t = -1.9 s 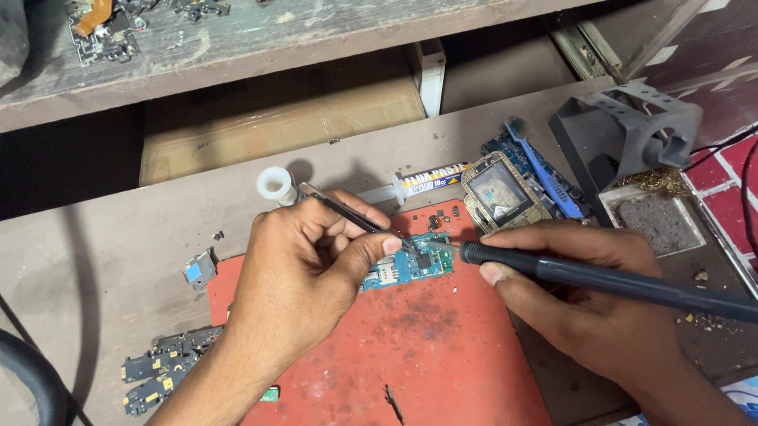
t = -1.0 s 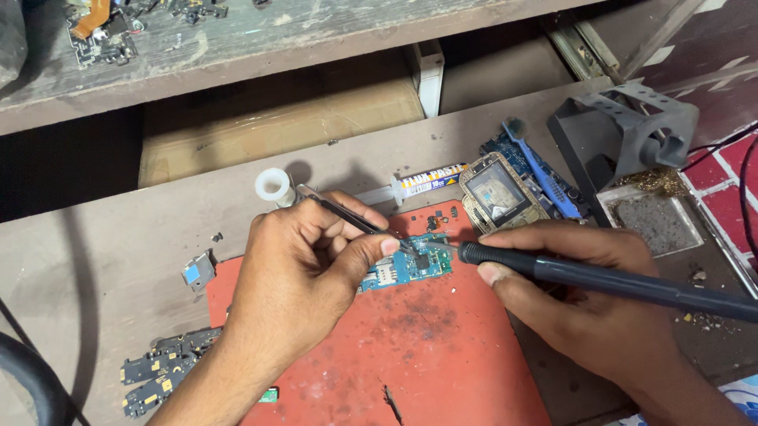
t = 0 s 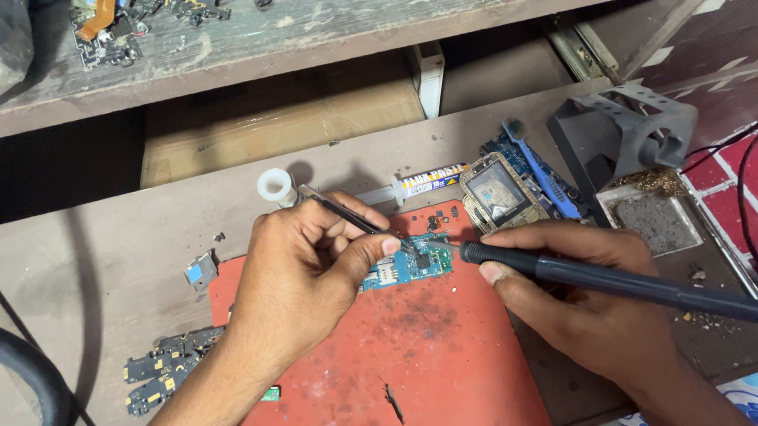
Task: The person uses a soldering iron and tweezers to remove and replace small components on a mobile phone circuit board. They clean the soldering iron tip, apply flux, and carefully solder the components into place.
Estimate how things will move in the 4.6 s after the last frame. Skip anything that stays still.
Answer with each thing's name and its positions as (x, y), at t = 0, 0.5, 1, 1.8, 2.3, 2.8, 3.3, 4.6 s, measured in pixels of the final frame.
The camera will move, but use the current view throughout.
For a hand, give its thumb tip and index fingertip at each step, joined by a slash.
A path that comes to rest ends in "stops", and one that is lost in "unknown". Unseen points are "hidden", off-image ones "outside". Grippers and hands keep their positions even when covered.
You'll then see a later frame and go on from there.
metal tweezers: (355, 219) (359, 220) (360, 223) (360, 224) (360, 224) (334, 210) (343, 217) (341, 218)
left hand: (387, 241)/(378, 235) (390, 243)/(383, 232) (389, 244)/(382, 235) (390, 245)/(382, 237) (390, 246)/(383, 238) (365, 231)/(355, 221) (371, 237)/(365, 231) (368, 237)/(362, 230)
right hand: (497, 274)/(494, 244) (516, 264)/(515, 226) (512, 289)/(508, 257) (502, 297)/(491, 265) (505, 292)/(496, 259) (497, 268)/(496, 238) (492, 277)/(484, 251) (487, 278)/(480, 248)

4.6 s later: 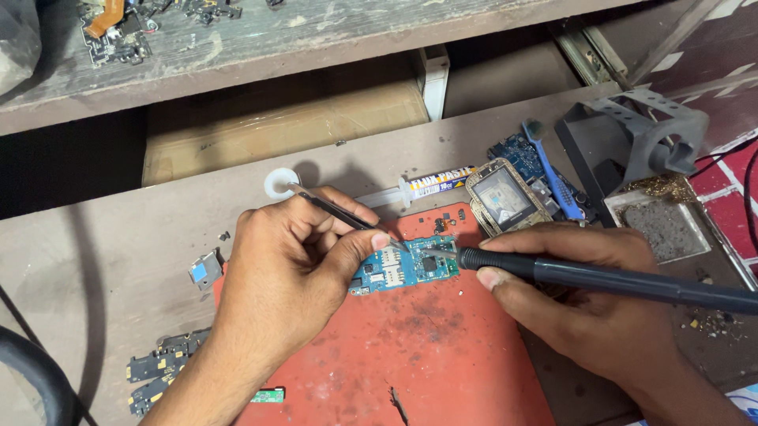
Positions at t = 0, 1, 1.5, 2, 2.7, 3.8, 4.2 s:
black-handled soldering iron: (592, 277) (593, 277) (593, 277) (593, 279) (606, 276) stops
right hand: (493, 279)/(487, 248) (493, 279)/(487, 248) (497, 278)/(492, 247) (492, 279)/(485, 247) (523, 270)/(524, 237) (516, 275)/(515, 246) (516, 274)/(515, 247)

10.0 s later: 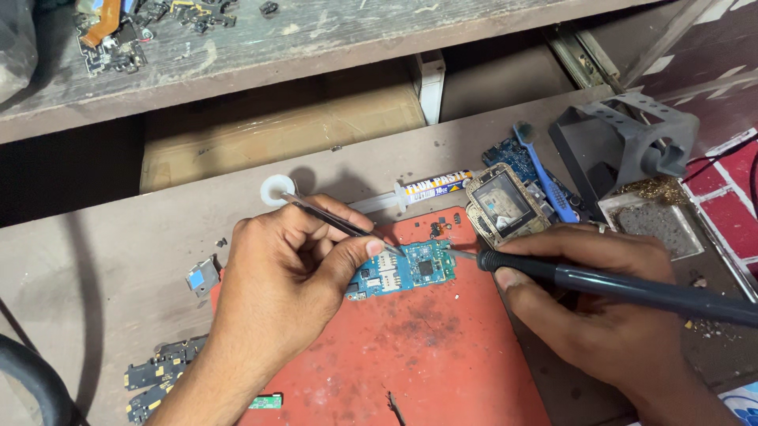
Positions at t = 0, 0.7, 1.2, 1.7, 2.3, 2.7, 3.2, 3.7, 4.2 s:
black-handled soldering iron: (604, 283) (605, 284) (603, 284) (604, 285) (603, 285) (604, 286) (605, 286) (606, 279) (625, 266)
metal tweezers: (340, 222) (341, 223) (340, 224) (339, 225) (338, 225) (339, 226) (340, 226) (339, 225) (380, 207)
left hand: (373, 246)/(363, 235) (370, 245)/(364, 237) (370, 245)/(364, 236) (371, 246)/(364, 237) (371, 247)/(364, 238) (370, 247)/(363, 240) (372, 246)/(365, 238) (368, 246)/(361, 237) (408, 222)/(401, 217)
right hand: (513, 275)/(510, 248) (512, 276)/(509, 247) (514, 275)/(513, 251) (512, 275)/(513, 251) (512, 279)/(511, 255) (513, 276)/(511, 251) (513, 275)/(513, 247) (519, 267)/(524, 240) (542, 244)/(548, 215)

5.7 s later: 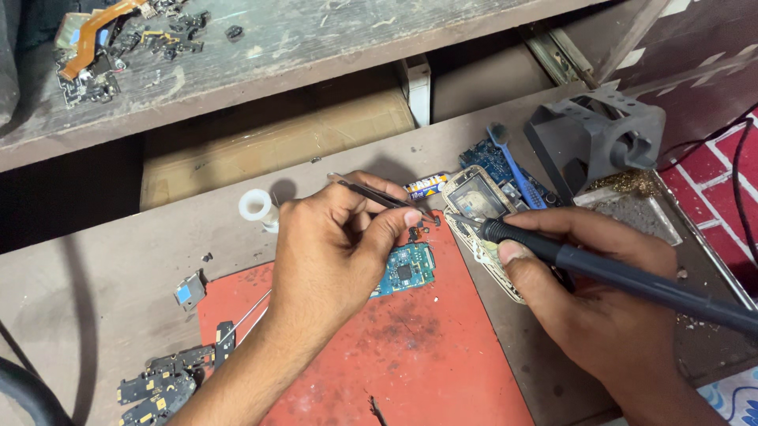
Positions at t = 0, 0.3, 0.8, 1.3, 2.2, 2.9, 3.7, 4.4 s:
black-handled soldering iron: (602, 270) (601, 269) (604, 269) (590, 302) (592, 285) (583, 276) (648, 220) (655, 210)
metal tweezers: (381, 198) (382, 197) (349, 203) (344, 211) (350, 210) (355, 204) (331, 205) (333, 197)
left hand: (405, 212)/(398, 214) (407, 212)/(403, 210) (372, 205)/(375, 208) (353, 206)/(352, 200) (349, 200)/(352, 192) (350, 199)/(339, 175) (352, 208)/(269, 128) (355, 199)/(286, 118)
right hand: (512, 246)/(514, 224) (510, 247)/(513, 224) (532, 259)/(531, 221) (536, 296)/(543, 252) (562, 290)/(560, 246) (551, 284)/(557, 250) (658, 264)/(658, 230) (676, 254)/(666, 229)

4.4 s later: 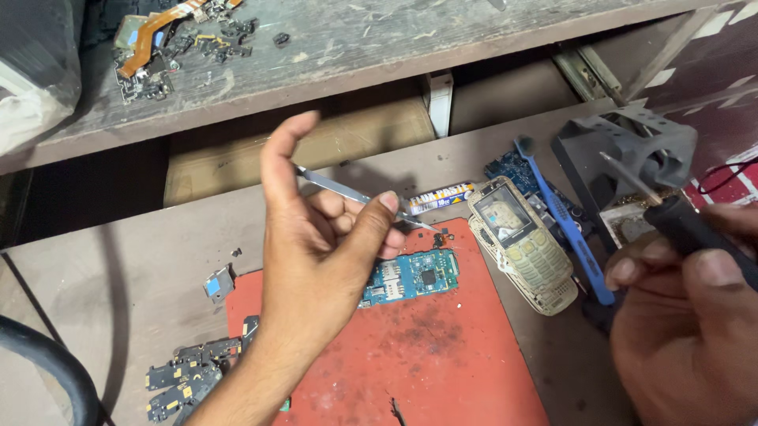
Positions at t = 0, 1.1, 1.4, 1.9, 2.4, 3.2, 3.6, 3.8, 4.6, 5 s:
black-handled soldering iron: (687, 227) (718, 250) (714, 248) (716, 252) (718, 249) (716, 251) (742, 235) (752, 224) outside (740, 212)
metal tweezers: (365, 199) (508, 87) (506, 91) (493, 83) (499, 78) (460, 75) (478, 75) (546, 106) (546, 98) (525, 80)
left hand: (386, 203)/(324, 122) (534, 133)/(538, 115) (534, 138)/(537, 122) (531, 126)/(533, 112) (520, 119)/(535, 104) (491, 130)/(501, 106) (459, 145)/(497, 117) (495, 166)/(554, 139) (537, 146)/(553, 141) (537, 130)/(534, 126)
right hand: (708, 273)/(698, 247) (726, 275)/(734, 245) (721, 274)/(732, 243) (719, 273)/(727, 242) (723, 274)/(731, 243) (728, 278)/(735, 244) outside outside outside (753, 227)/(756, 204)

